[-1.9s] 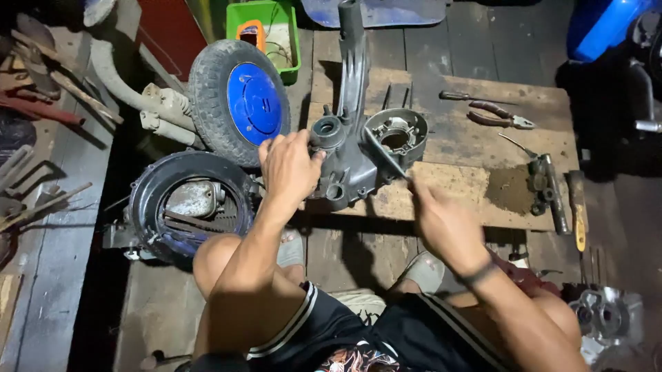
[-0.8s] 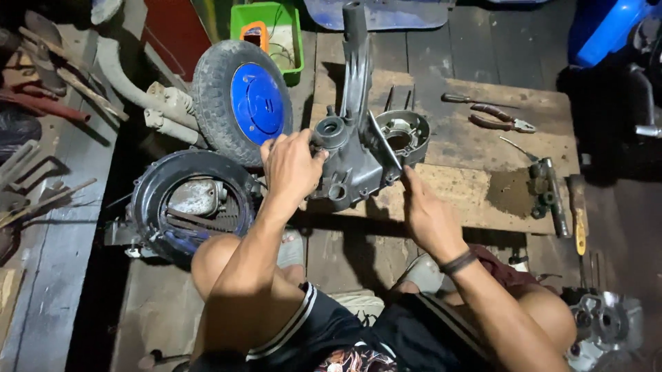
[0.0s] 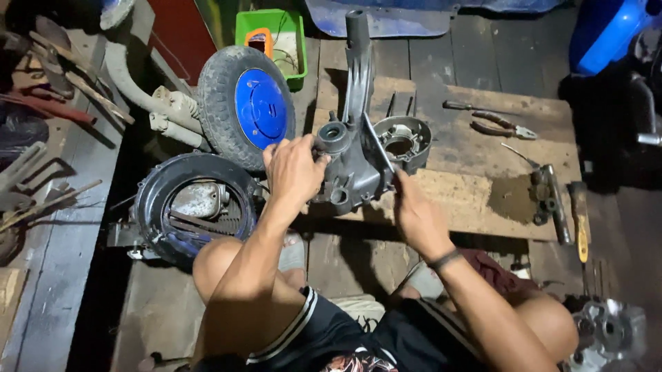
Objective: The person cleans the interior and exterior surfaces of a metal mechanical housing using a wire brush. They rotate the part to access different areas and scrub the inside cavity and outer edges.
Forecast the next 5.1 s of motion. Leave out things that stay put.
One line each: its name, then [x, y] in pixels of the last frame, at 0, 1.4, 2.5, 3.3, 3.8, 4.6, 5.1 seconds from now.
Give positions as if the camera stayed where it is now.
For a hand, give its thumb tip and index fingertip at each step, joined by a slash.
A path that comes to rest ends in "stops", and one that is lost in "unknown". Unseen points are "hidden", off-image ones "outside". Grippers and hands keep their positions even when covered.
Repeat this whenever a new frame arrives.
wire brush with red handle: [388, 160] [388, 166] [420, 156] [414, 181] [404, 179] [389, 167] [381, 162]
right hand: [402, 200]/[397, 167] [397, 204]/[399, 174] [435, 198]/[443, 175] [441, 228]/[446, 207] [418, 219]/[413, 200] [408, 204]/[409, 201] [399, 201]/[391, 175]

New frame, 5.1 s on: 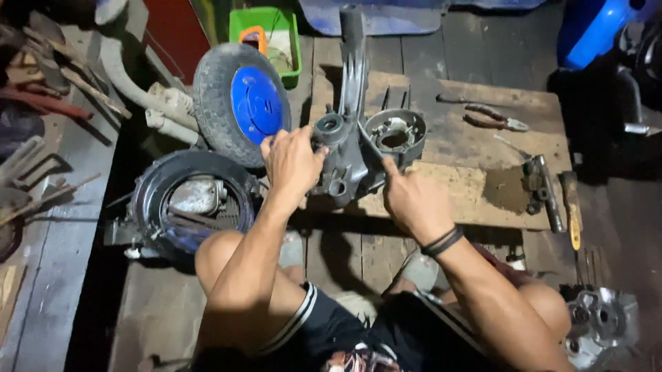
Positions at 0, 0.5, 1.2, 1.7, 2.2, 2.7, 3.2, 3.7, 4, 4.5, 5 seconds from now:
wire brush with red handle: [379, 153] [388, 172] [375, 138] [375, 149] [370, 162] [370, 119] [371, 135] [367, 157] [366, 156] [366, 142] [373, 128]
right hand: [397, 191]/[388, 166] [407, 217]/[398, 184] [376, 155]/[381, 140] [374, 170]/[381, 148] [363, 196]/[374, 170] [360, 150]/[379, 125] [360, 168]/[379, 144] [358, 190]/[375, 164] [356, 187]/[376, 163] [351, 172]/[374, 148] [362, 152]/[381, 131]

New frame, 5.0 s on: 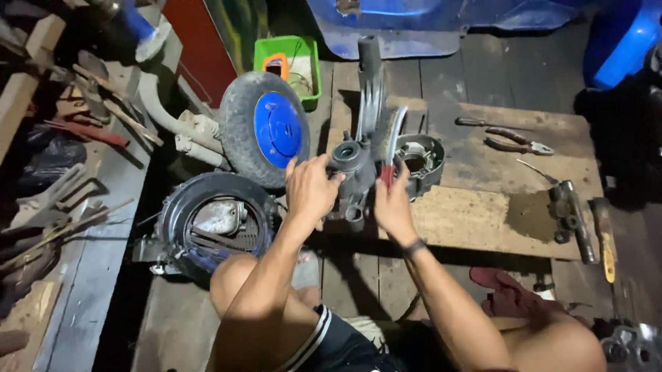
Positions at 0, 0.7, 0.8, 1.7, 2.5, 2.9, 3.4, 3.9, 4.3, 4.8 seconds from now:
wire brush with red handle: [390, 155] [392, 161] [391, 157] [399, 186] [399, 180] [399, 176] [394, 153] [396, 160] [399, 165] [410, 181]
right hand: [379, 179]/[398, 157] [379, 187]/[392, 162] [381, 181]/[392, 158] [404, 216]/[403, 189] [402, 198]/[406, 178] [400, 195]/[406, 175] [393, 169]/[395, 158] [400, 179]/[402, 168] [410, 184]/[410, 176] [418, 205]/[420, 194]

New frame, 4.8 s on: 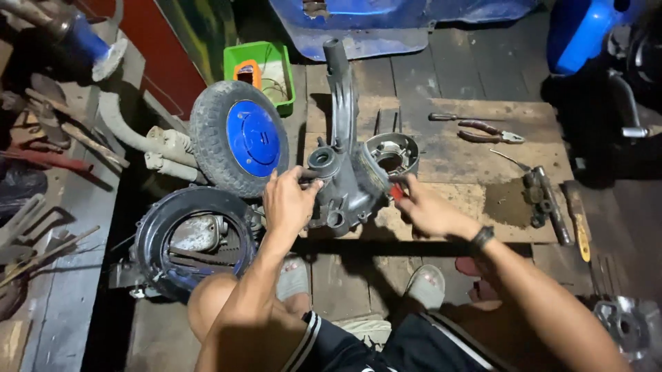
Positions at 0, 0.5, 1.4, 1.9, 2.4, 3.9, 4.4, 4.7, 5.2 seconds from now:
wire brush with red handle: [385, 181] [420, 115] [461, 119] [510, 97] [420, 191] [419, 187] [407, 187] [398, 189] [435, 196]
left hand: [318, 184]/[315, 177] [318, 186]/[312, 178] [319, 184]/[302, 174] [316, 191]/[302, 189] [321, 186]/[306, 176] stops
right hand: [394, 204]/[396, 193] [420, 150]/[430, 125] [470, 138]/[476, 129] [512, 127]/[510, 127] [442, 206]/[456, 202] [444, 199]/[458, 186] [430, 200]/[442, 195] [423, 198]/[432, 192] [459, 209]/[469, 203]

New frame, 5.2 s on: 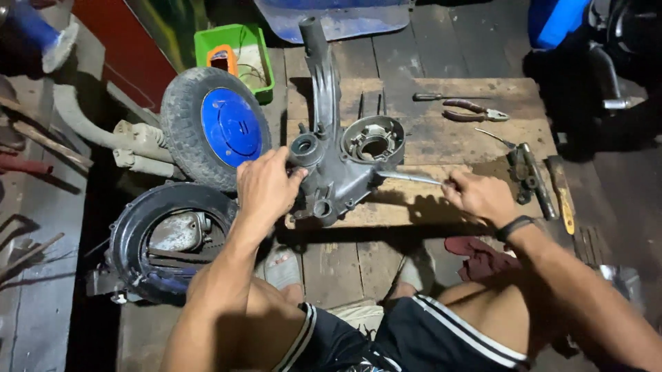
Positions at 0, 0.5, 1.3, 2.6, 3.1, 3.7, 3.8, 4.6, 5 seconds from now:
wire brush with red handle: [424, 180] [397, 179] [378, 171] [403, 197] [389, 184] [401, 189] [404, 192] [387, 204] [380, 224]
right hand: [448, 191]/[458, 185] [410, 196]/[416, 192] [386, 187]/[386, 189] [415, 216]/[422, 217] [400, 203]/[409, 202] [415, 208]/[426, 209] [416, 210]/[426, 211] [397, 221]/[396, 228] [388, 236]/[389, 233]

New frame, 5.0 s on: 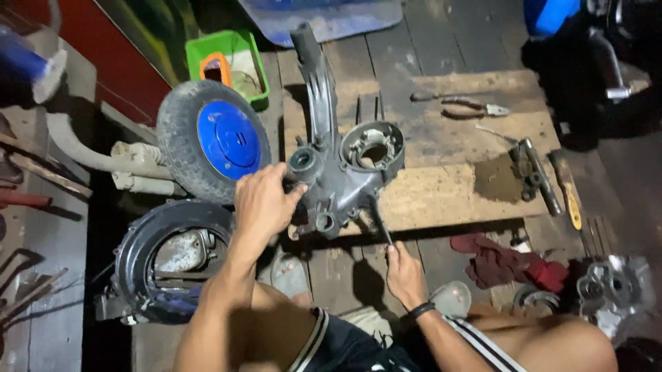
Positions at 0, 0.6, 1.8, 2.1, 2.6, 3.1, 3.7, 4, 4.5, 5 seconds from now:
wire brush with red handle: [384, 229] [376, 190] [381, 201] [386, 191] [371, 240] [360, 228] [362, 248] [362, 236] [357, 224] [362, 222]
right hand: [392, 241]/[393, 237] [386, 213]/[387, 214] [380, 226]/[380, 221] [383, 218]/[387, 207] [371, 263]/[371, 255] [359, 251]/[364, 243] [364, 266]/[365, 271] [361, 254]/[365, 257] [360, 243]/[359, 240] [366, 241]/[366, 243]

